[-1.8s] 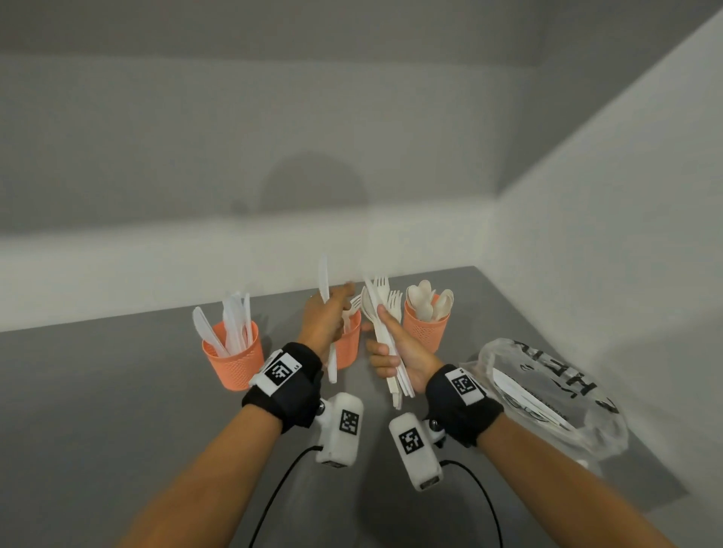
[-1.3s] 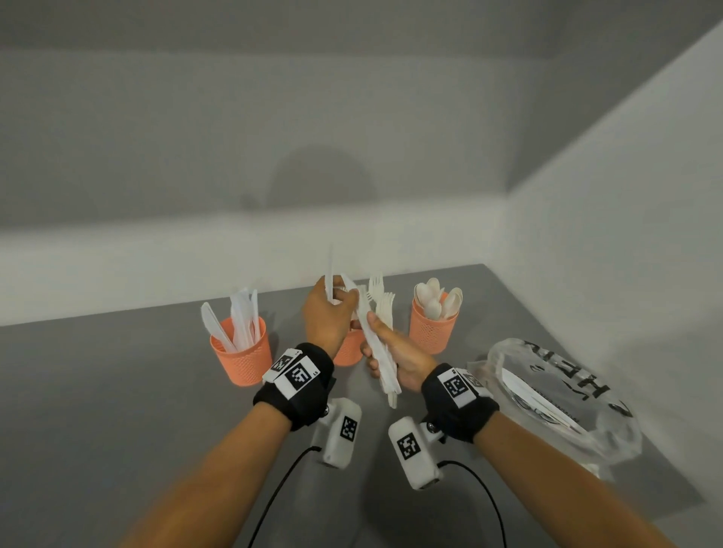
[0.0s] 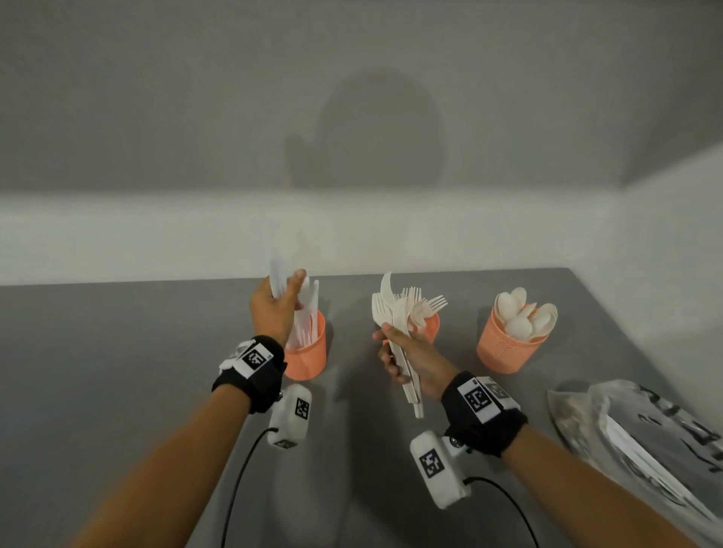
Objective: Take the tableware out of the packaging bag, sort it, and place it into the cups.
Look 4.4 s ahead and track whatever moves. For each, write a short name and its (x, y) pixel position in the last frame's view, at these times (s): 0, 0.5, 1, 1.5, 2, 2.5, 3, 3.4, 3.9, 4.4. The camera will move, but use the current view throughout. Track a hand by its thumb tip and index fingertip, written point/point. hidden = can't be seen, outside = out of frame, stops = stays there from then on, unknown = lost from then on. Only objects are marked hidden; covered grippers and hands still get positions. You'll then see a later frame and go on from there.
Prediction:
clear plastic bag with black lettering: (648, 454) (648, 454) (648, 454) (648, 454) (648, 454) (648, 454) (648, 454) (621, 449) stops
few white plastic knives: (280, 296) (302, 303) hidden hidden hidden hidden hidden hidden hidden hidden
bunch of white plastic cutlery, mostly forks: (399, 342) (388, 340) (404, 363) (431, 372) (420, 359) (457, 381) (463, 391) (427, 273) (424, 297) (421, 313)
left hand: (299, 269)/(298, 293) (309, 275)/(309, 284) (372, 297)/(372, 307) (424, 334)/(426, 320) (427, 307)/(431, 324) (489, 349)/(486, 355) (476, 355)/(475, 356) (434, 226)/(435, 234) (434, 258)/(433, 271) (430, 297)/(418, 260)
right hand: (384, 322)/(375, 339) (370, 324)/(357, 338) (388, 341)/(370, 352) (426, 345)/(415, 370) (486, 348)/(469, 345) (470, 369)/(481, 326) (574, 379)/(559, 374) (627, 456)/(625, 434) (608, 465)/(614, 412) (617, 469)/(615, 419)

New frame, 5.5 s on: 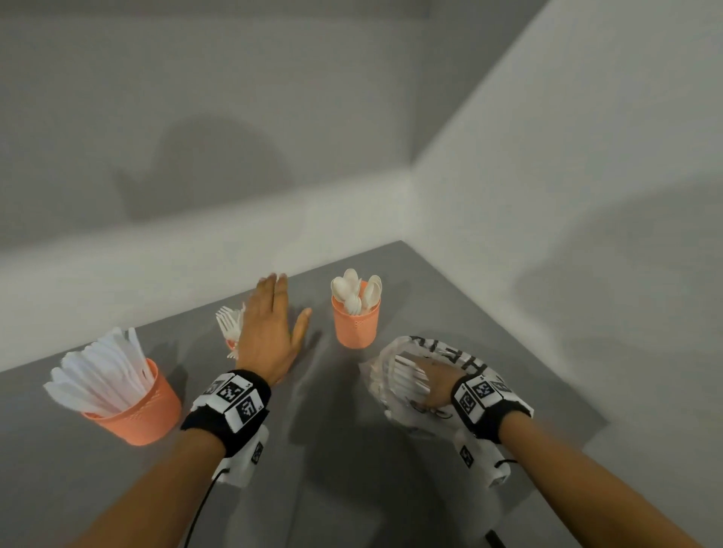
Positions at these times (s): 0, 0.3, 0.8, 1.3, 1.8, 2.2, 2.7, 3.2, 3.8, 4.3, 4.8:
clear plastic bag with black lettering: (427, 382) (441, 386) (443, 389) (471, 384) (472, 382) (471, 378) (482, 392) (471, 389) stops
bunch of white plastic cutlery with spoons: (407, 379) (413, 378) (410, 382) (433, 365) (435, 365) (437, 361) (452, 348) (451, 294) (284, 337) (256, 336) (219, 352)
left hand: (307, 308)/(283, 278) (409, 358)/(409, 348) (388, 389)/(399, 356) (415, 379)/(413, 345) (418, 372)/(415, 341) (412, 368)/(416, 341) (424, 365)/(428, 343) (382, 320)/(401, 327) (289, 384)/(305, 384) (238, 344)/(276, 359) (238, 333)/(246, 336)
right hand: (406, 399)/(409, 350) (418, 405)/(418, 366) (425, 407)/(411, 367) (441, 394)/(440, 362) (443, 389)/(437, 366) (455, 385)/(445, 357) (446, 373)/(444, 359) (427, 286)/(439, 298) (258, 331)/(259, 335) (232, 346)/(243, 333) (213, 385)/(201, 367)

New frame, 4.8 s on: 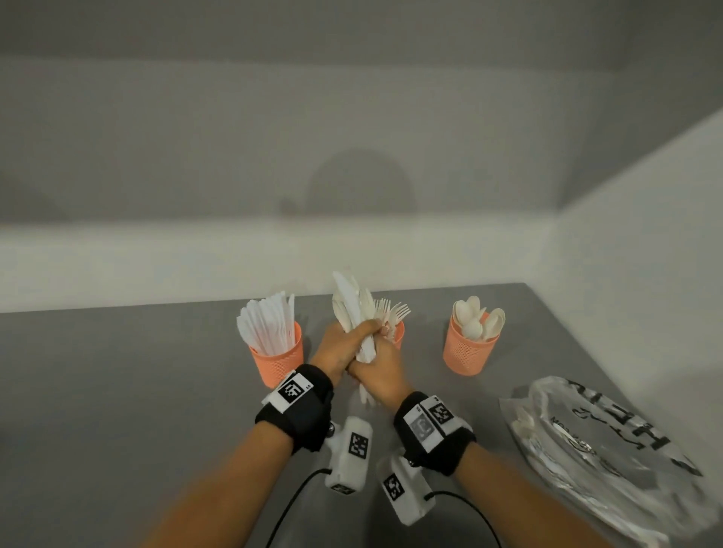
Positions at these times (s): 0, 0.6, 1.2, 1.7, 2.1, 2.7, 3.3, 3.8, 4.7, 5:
bunch of white plastic cutlery with spoons: (359, 333) (377, 343) (381, 350) (378, 352) (367, 347) (369, 345) (364, 361) (401, 357) (430, 355) (441, 367)
few white plastic knives: hidden hidden (361, 342) (343, 342) (253, 273) (276, 314) hidden hidden hidden hidden
left hand: (379, 322)/(382, 327) (371, 305)/(364, 311) (353, 315)/(349, 315) (328, 312)/(327, 314) (249, 245)/(227, 204) (287, 312)/(281, 301) (372, 322)/(372, 320) (390, 332)/(385, 345) (435, 351)/(431, 355) (435, 343)/(436, 361)
right hand: (348, 358)/(342, 341) (357, 349)/(356, 346) (365, 331)/(357, 345) (360, 342)/(355, 343) (352, 342)/(341, 339) (363, 355)/(339, 339) (337, 370)/(346, 379) (383, 359)/(386, 365) (417, 349)/(408, 345) (431, 363)/(428, 377)

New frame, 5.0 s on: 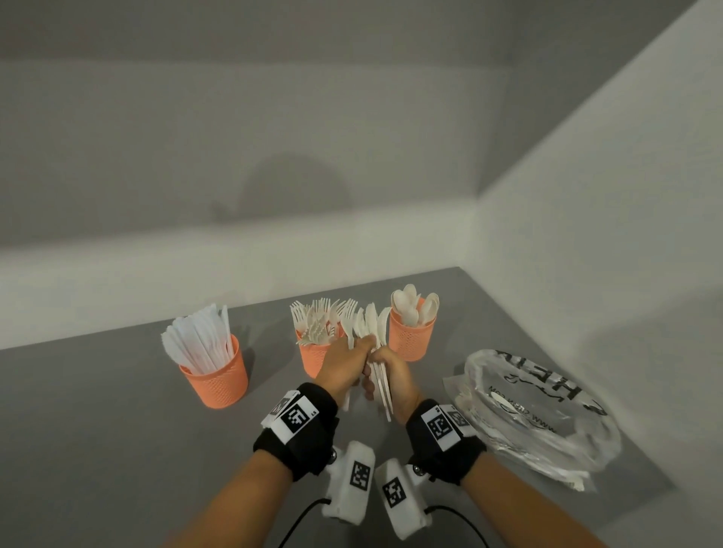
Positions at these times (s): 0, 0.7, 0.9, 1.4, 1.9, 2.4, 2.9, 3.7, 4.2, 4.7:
bunch of white plastic cutlery with spoons: (377, 356) (375, 344) (372, 342) (379, 344) (370, 352) (374, 359) (401, 341) (395, 348) (411, 341) (400, 350)
small bunch of white plastic forks: (348, 345) (341, 327) (339, 327) (335, 331) (347, 327) (349, 330) (330, 340) (360, 354) (331, 341) (363, 328)
left hand: (370, 334)/(372, 350) (365, 329)/(356, 322) (363, 328)/(352, 324) (337, 315)/(345, 327) (384, 324)/(377, 326) (378, 326)/(382, 337) (353, 316)/(348, 330) (384, 342)/(387, 353) (342, 320)/(352, 326) (401, 313)/(388, 321)
right hand: (368, 354)/(366, 367) (365, 339)/(348, 345) (362, 340)/(347, 350) (371, 347)/(356, 344) (363, 353)/(371, 323) (368, 340)/(348, 369) (399, 329)/(380, 340) (386, 339)/(376, 336) (406, 331)/(394, 345) (393, 344)/(387, 354)

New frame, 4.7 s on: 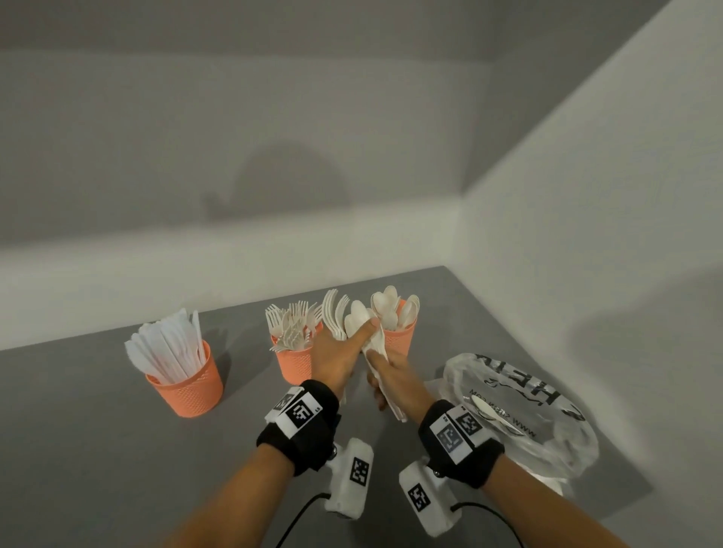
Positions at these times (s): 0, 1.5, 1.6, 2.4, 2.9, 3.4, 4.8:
clear plastic bag with black lettering: (522, 414) (522, 414) (522, 414) (522, 414) (522, 414) (522, 414) (529, 448)
bunch of white plastic cutlery with spoons: (375, 356) (430, 264) (428, 261) (417, 267) (395, 297) hidden hidden
small bunch of white plastic forks: (337, 333) (297, 269) (278, 261) (295, 297) (300, 321) hidden hidden
left hand: (375, 317)/(363, 326) (305, 253)/(310, 255) (287, 252)/(292, 248) (306, 295)/(310, 292) (308, 290)/(317, 288) (312, 307)/(302, 296) (458, 422)/(464, 387)
right hand: (369, 349)/(362, 361) (435, 243)/(425, 240) (435, 240)/(424, 237) (424, 245)/(417, 250) (394, 286)/(387, 278) (376, 285)/(385, 284) (491, 468)/(496, 414)

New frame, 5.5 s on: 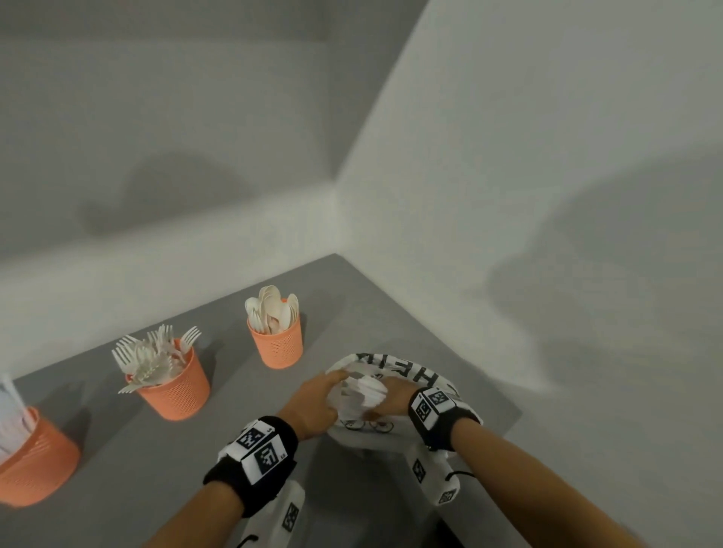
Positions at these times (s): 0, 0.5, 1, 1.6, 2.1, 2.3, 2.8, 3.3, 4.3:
clear plastic bag with black lettering: (390, 401) (385, 409) (381, 407) (386, 392) (385, 393) (389, 388) (382, 389) (398, 385) (398, 385)
bunch of mixed white plastic cutlery: (366, 392) (360, 405) (354, 394) (365, 381) (371, 373) (376, 360) (395, 350) (316, 315) (46, 449)
left hand: (330, 409)/(347, 369) (328, 415)/(341, 374) (324, 412)/(332, 365) (333, 397)/(332, 354) (332, 378)/(331, 346) (340, 374)/(343, 347) (338, 375)/(342, 351) (257, 360)/(287, 369) (68, 405)/(80, 404)
right hand: (359, 420)/(364, 391) (369, 416)/(368, 393) (367, 419)/(364, 391) (371, 407)/(367, 374) (372, 398)/(369, 383) (365, 384)/(367, 375) (370, 344)/(378, 353) (289, 282)/(295, 304) (34, 479)/(18, 473)

